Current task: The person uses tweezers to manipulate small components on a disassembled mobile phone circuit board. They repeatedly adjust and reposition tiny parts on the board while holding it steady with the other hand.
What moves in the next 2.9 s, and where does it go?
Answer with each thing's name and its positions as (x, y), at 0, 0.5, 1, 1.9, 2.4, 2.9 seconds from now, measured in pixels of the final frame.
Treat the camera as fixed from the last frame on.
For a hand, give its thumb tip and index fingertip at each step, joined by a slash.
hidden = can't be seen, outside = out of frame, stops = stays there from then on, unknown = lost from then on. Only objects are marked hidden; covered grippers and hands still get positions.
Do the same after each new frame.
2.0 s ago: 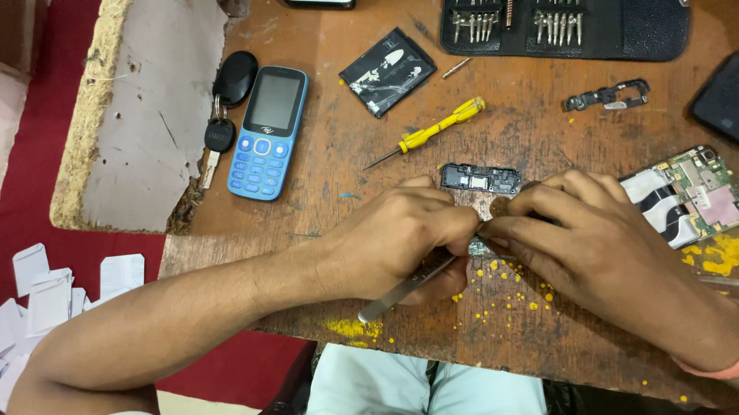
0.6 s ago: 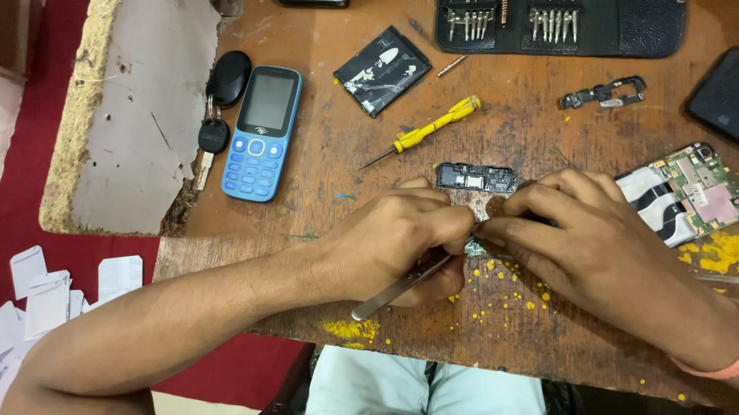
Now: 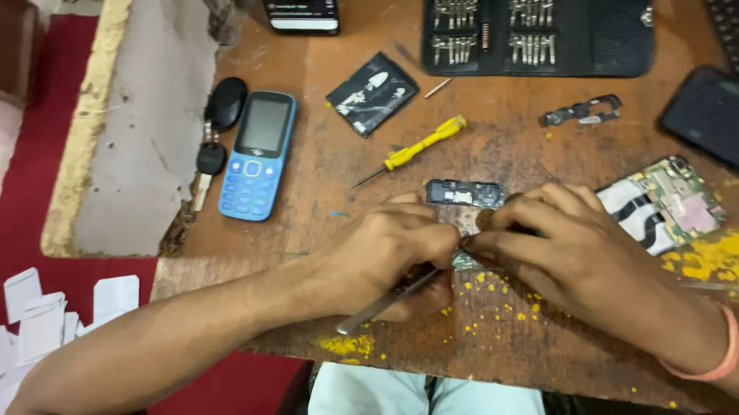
metal tweezers: (390, 299) (391, 280) (391, 278) (388, 307) (332, 136) hidden
left hand: (439, 287)/(431, 272) (436, 282)/(427, 259) (443, 277)/(428, 262) (438, 281)/(433, 270) (346, 100)/(338, 64) (301, 36)/(298, 32)
right hand: (514, 268)/(477, 237) (496, 266)/(486, 235) (495, 266)/(486, 237) (502, 264)/(483, 230) (564, 323)/(526, 288) (613, 278)/(555, 243)

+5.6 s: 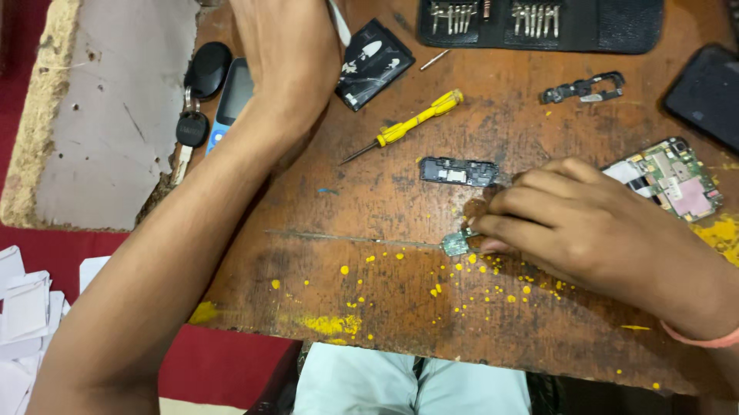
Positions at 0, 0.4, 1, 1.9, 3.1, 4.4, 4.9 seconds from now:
metal tweezers: hidden (285, 42) (411, 261) (406, 250) (405, 248) (402, 242) (396, 230)
small green circuit board: (458, 242) (463, 243) (483, 248) (476, 248) (469, 249) (463, 251) (462, 254)
right hand: (507, 259)/(482, 226) (497, 260)/(488, 230) (516, 267)/(505, 242) (511, 263)/(501, 239) (498, 270)/(494, 251) (505, 284)/(488, 252) (498, 286)/(492, 260)

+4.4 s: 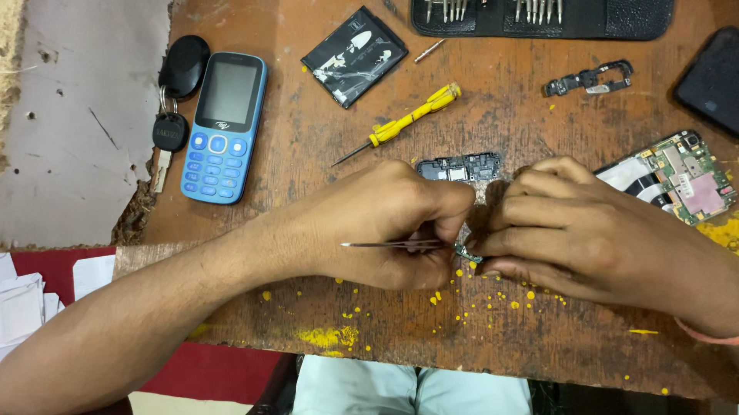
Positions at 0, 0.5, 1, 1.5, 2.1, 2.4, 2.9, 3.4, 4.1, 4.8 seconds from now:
metal tweezers: (400, 244) (393, 231) (394, 238) (394, 238) (394, 230) stops
right hand: (508, 284)/(490, 252) (501, 287)/(495, 259) (508, 283)/(500, 258) (509, 287)/(494, 263) stops

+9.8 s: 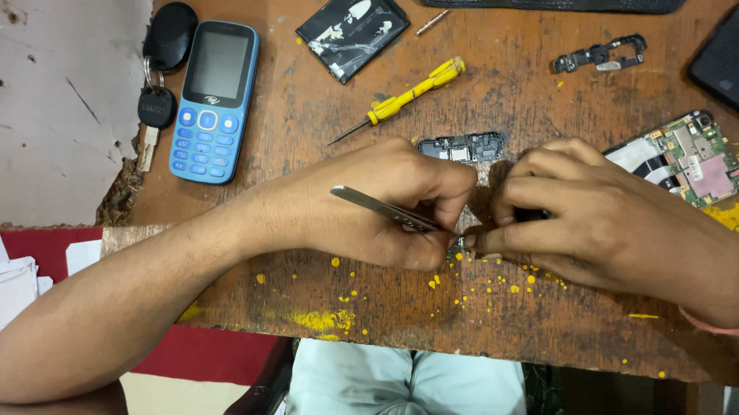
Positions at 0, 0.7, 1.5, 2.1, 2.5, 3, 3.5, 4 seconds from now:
metal tweezers: (390, 211) (405, 255) (391, 240) (390, 234) stops
left hand: (436, 254)/(425, 228) (438, 269)/(446, 243) (426, 269)/(429, 242) (429, 268)/(426, 242) (429, 268)/(424, 245) (430, 269)/(425, 245) (430, 270)/(425, 242) (424, 266)/(423, 238)
right hand: (513, 267)/(488, 250) (508, 273)/(495, 248) (505, 269)/(486, 247) (505, 268)/(482, 246) (507, 265)/(480, 244) (509, 266)/(474, 245) (509, 267)/(472, 240) (501, 266)/(491, 240)

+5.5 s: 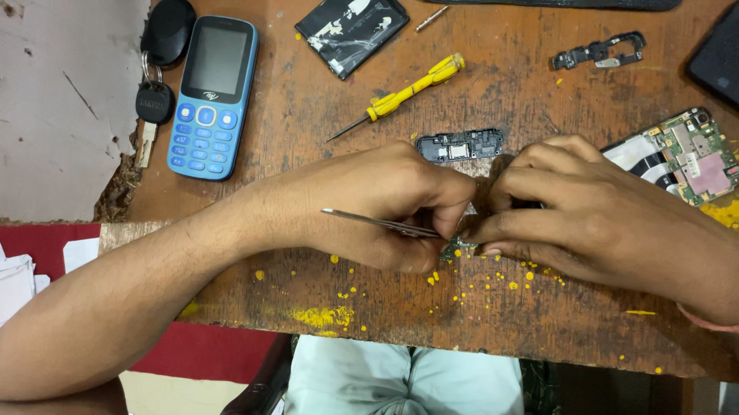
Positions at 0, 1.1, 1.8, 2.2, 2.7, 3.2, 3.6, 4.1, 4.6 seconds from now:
metal tweezers: (386, 224) (395, 241) (385, 225) (389, 229) (391, 238) (389, 238) (391, 242) (388, 239) (384, 231)
small green circuit board: (457, 246) (461, 242) (458, 245) (464, 243) (471, 244) (470, 247) (469, 253) (465, 263) (464, 265)
left hand: (429, 261)/(427, 239) (436, 263)/(434, 234) (427, 262)/(424, 236) (426, 265)/(423, 239) (439, 268)/(431, 245) (439, 266)/(433, 245) (434, 270)/(437, 255) (428, 271)/(424, 254) (431, 272)/(418, 252)
right hand: (509, 265)/(487, 244) (513, 262)/(491, 243) (510, 265)/(478, 236) (510, 264)/(479, 236) (507, 268)/(481, 243) (517, 261)/(481, 243) (516, 266)/(480, 251) (496, 289)/(481, 253) (487, 297)/(470, 257)

